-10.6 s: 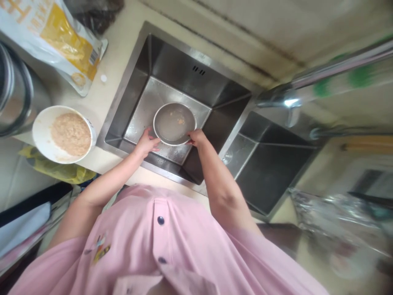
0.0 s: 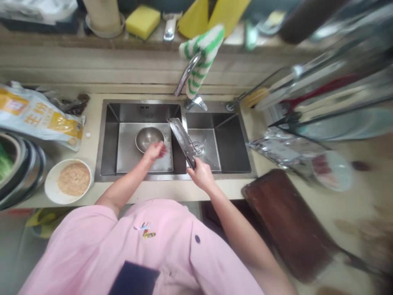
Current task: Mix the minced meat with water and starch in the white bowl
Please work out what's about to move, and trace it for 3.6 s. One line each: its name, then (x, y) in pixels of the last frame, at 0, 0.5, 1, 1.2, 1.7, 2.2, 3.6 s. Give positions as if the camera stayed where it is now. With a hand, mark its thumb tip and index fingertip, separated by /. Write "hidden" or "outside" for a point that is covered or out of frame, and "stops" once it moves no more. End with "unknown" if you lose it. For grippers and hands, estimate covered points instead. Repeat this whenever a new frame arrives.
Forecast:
cleaver with black handle: (183, 142) (152, 142) (153, 137) (155, 137) (157, 132) (157, 137) (159, 136)
left hand: (163, 142)/(162, 147) (159, 151)/(153, 154) (162, 148)/(154, 150) (162, 146)/(155, 148) (165, 147)/(158, 148) (161, 154)/(156, 155) (145, 151)/(145, 150)
right hand: (189, 168)/(189, 165) (196, 125)/(197, 127) (191, 99)/(194, 108) (195, 101)/(196, 109) (168, 155)/(161, 145) (163, 143)/(157, 133) (204, 110)/(199, 111)

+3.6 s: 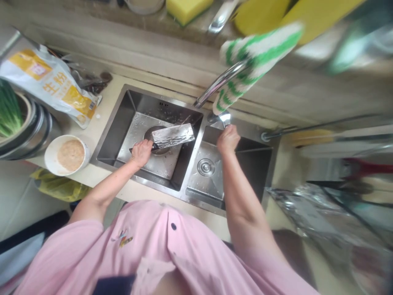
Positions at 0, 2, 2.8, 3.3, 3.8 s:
cleaver with black handle: (168, 138) (143, 128) (259, 224) (290, 290) (300, 292)
left hand: (148, 148)/(149, 147) (154, 144)/(151, 149) (147, 132)/(152, 120) (165, 137)/(163, 132) (163, 137)/(163, 136)
right hand: (230, 126)/(225, 124) (155, 161)/(154, 150) (224, 241)/(225, 239) (254, 282)/(255, 288) (295, 279)/(293, 272)

